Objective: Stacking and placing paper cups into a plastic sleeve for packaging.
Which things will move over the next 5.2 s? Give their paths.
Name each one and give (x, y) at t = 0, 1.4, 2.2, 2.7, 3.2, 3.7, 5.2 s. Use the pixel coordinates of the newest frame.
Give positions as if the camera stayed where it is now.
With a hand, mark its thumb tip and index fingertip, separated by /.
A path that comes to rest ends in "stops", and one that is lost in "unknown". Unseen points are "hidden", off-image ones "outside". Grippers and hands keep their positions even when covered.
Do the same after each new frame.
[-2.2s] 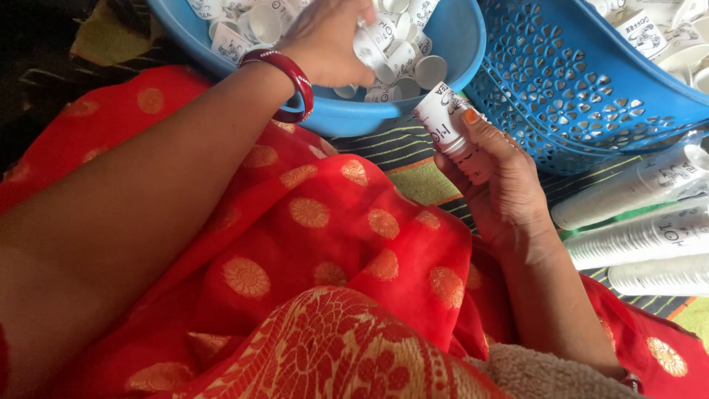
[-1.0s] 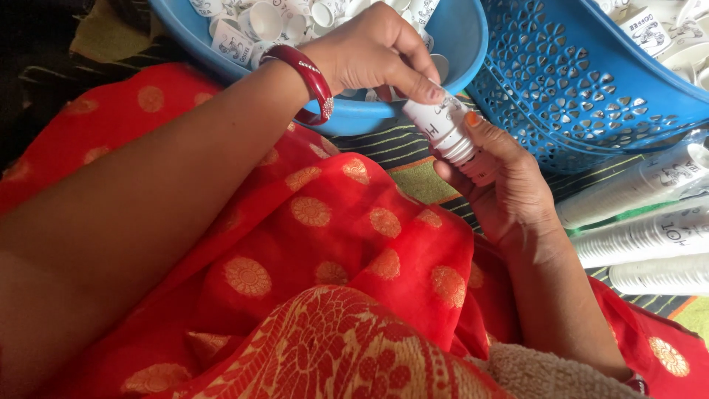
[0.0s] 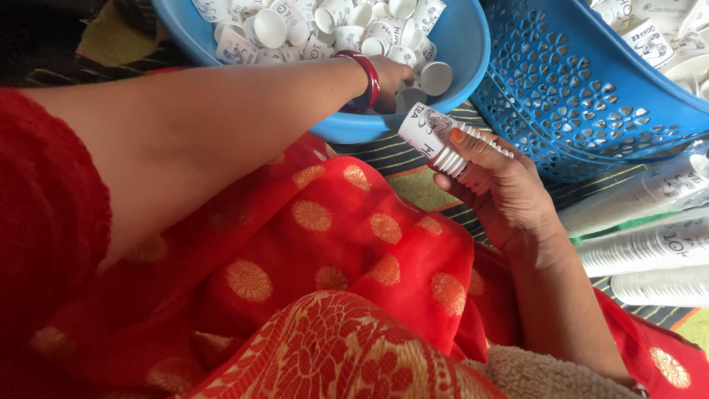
stack of nested paper cups: (450, 150) (454, 143) (455, 141) (455, 133) (457, 135) (451, 137) (454, 142)
white printed paper cup: (423, 129) (435, 119) hidden hidden hidden hidden hidden
white printed paper cup: hidden (413, 74) (435, 112) (436, 107) (435, 109) (428, 112) (436, 119)
white printed paper cup: hidden hidden hidden hidden hidden (372, 97) (401, 102)
left hand: (390, 114)/(409, 82) (404, 64)/(396, 54) (425, 100)/(418, 89) (350, 105)/(364, 73) (337, 122)/(332, 111) (384, 95)/(381, 83) (400, 89)/(394, 85)
right hand: (462, 133)/(451, 133) (473, 128)/(456, 120) (479, 123)/(456, 119) (480, 123)/(458, 119) (478, 126)/(459, 121) (473, 126)/(454, 121) (468, 127)/(449, 121)

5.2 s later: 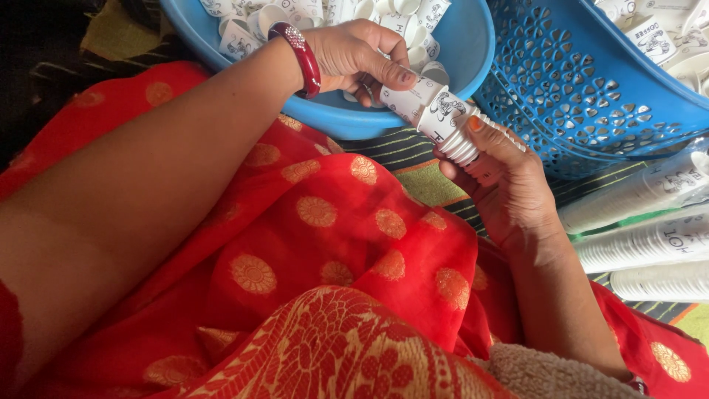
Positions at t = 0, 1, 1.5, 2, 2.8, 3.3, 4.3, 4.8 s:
stack of nested paper cups: (463, 139) (461, 131) (477, 129) (471, 123) (474, 123) (465, 128) (460, 132) (456, 137)
white printed paper cup: (409, 98) (425, 92) (445, 87) (439, 88) (445, 88) (435, 96) hidden hidden
white printed paper cup: hidden hidden hidden hidden (353, 80) (404, 52) (429, 102) (428, 113)
right hand: (478, 123)/(458, 118) (492, 124)/(468, 107) (512, 124)/(488, 108) (506, 125)/(481, 110) (507, 125)/(485, 114) (498, 127)/(477, 116) (491, 132)/(471, 120) (485, 135)/(461, 122)

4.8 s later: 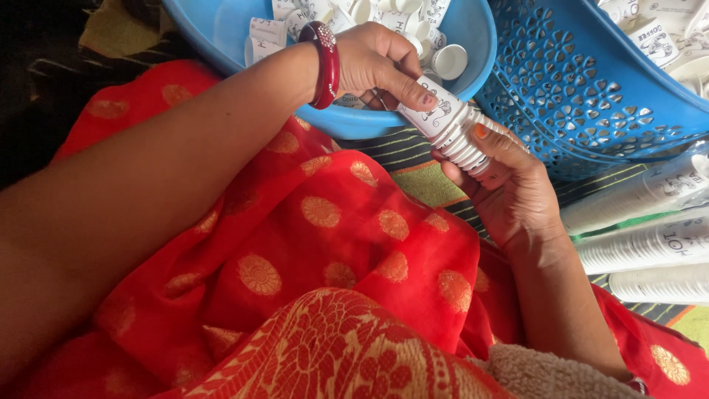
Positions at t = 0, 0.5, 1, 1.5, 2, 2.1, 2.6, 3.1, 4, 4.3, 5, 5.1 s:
stack of nested paper cups: (458, 131) (461, 124) (467, 121) (466, 123) (467, 122) (468, 122) (475, 122) (475, 122) (471, 117) (478, 107) stops
white printed paper cup: (430, 107) (433, 101) (444, 94) (442, 96) (444, 96) (446, 95) (454, 93) (453, 94) hidden hidden hidden hidden
white printed paper cup: hidden hidden hidden hidden hidden hidden (414, 59) (420, 60) (447, 86) (456, 74) stops
left hand: (427, 103)/(418, 91) (405, 9)/(402, 18) (369, 119)/(383, 97) (365, 118)/(367, 104) (369, 123)/(383, 96) (375, 121)/(382, 93) (405, 43)/(409, 37) (415, 40)/(414, 35) (390, 87)/(375, 76) (404, 69)/(402, 65) (398, 61)/(397, 46) (403, 63)/(403, 33)
right hand: (486, 129)/(462, 116) (487, 129)/(470, 116) (498, 124)/(479, 113) (496, 126)/(477, 114) (498, 126)/(478, 115) (498, 124)/(478, 115) (505, 124)/(488, 115) (504, 123)/(486, 114) (506, 121)/(488, 110) (519, 113)/(497, 102) stops

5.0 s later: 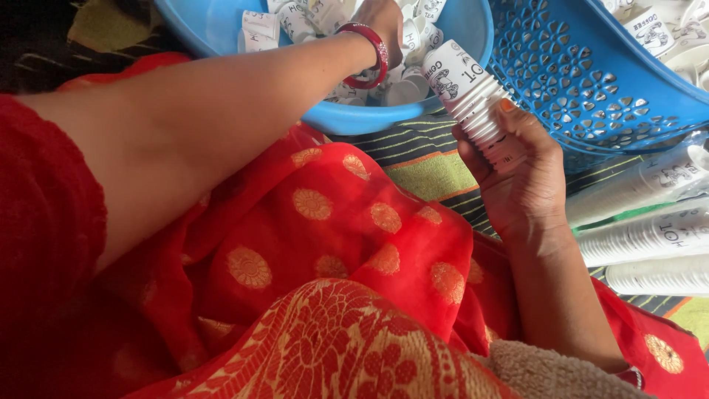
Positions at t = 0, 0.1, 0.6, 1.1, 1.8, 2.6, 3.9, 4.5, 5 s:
white printed paper cup: hidden hidden (397, 15) (399, 21) (427, 50) (452, 73) (447, 73) (444, 75) hidden
white printed paper cup: hidden hidden hidden hidden hidden hidden hidden (417, 44) (434, 74)
left hand: (392, 58)/(391, 43) (397, 60)/(396, 31) (401, 28)/(383, 23) (405, 59)/(398, 9) (416, 71)/(450, 19) (378, 75)/(389, 69) (382, 88)/(370, 57) (421, 24)/(419, 31) (430, 29)/(427, 54)
right hand: (513, 108)/(491, 99) (512, 108)/(492, 99) (510, 114)/(490, 101) (506, 112)/(487, 102) (505, 115)/(487, 104) (512, 114)/(495, 104) (504, 113)/(490, 103) (503, 112)/(488, 104) (498, 116)/(484, 108)

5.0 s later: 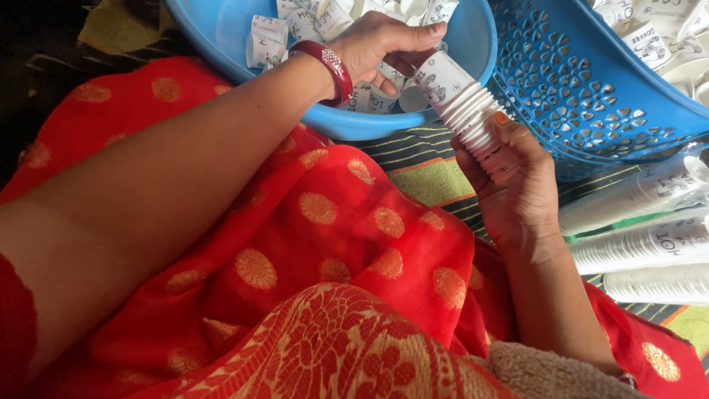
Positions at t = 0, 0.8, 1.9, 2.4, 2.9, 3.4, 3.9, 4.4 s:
white printed paper cup: hidden hidden (407, 56) (439, 74) (435, 73) (432, 74) (432, 77) hidden
white printed paper cup: hidden hidden hidden hidden hidden hidden (399, 41) (412, 61)
left hand: (439, 34)/(435, 58) (342, 105)/(334, 89) (416, 34)/(417, 35) (421, 10)/(425, 67) (310, 64)/(298, 53) (336, 107)/(330, 99) (407, 25)/(407, 26) (411, 39)/(408, 39)

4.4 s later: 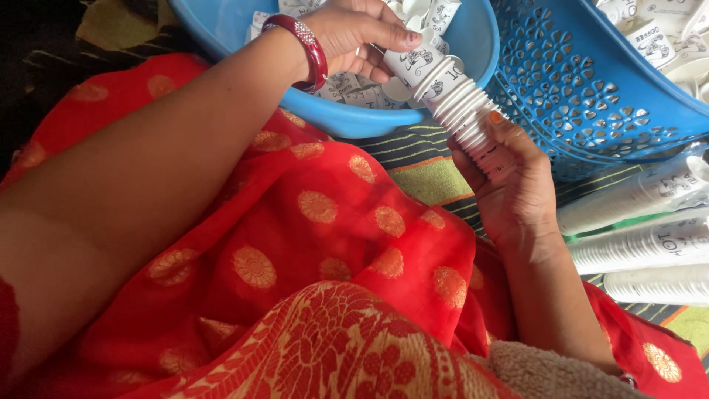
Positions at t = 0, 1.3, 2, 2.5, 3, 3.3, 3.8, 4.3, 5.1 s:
stack of nested paper cups: (464, 119) (457, 108) (454, 109) (451, 113) (448, 113) (448, 112) (446, 111) (448, 111) (453, 110)
white printed paper cup: (417, 63) (423, 70) (419, 72) (416, 74) (414, 78) (413, 77) (414, 75) (416, 75) (422, 74)
left hand: (415, 42)/(413, 41) (362, 99)/(388, 91) (359, 103)/(363, 84) (369, 111)/(362, 98) (365, 93)/(367, 75) (365, 83)/(373, 62) (350, 87)/(368, 72) (380, 71)/(377, 52) (394, 70)/(411, 41)

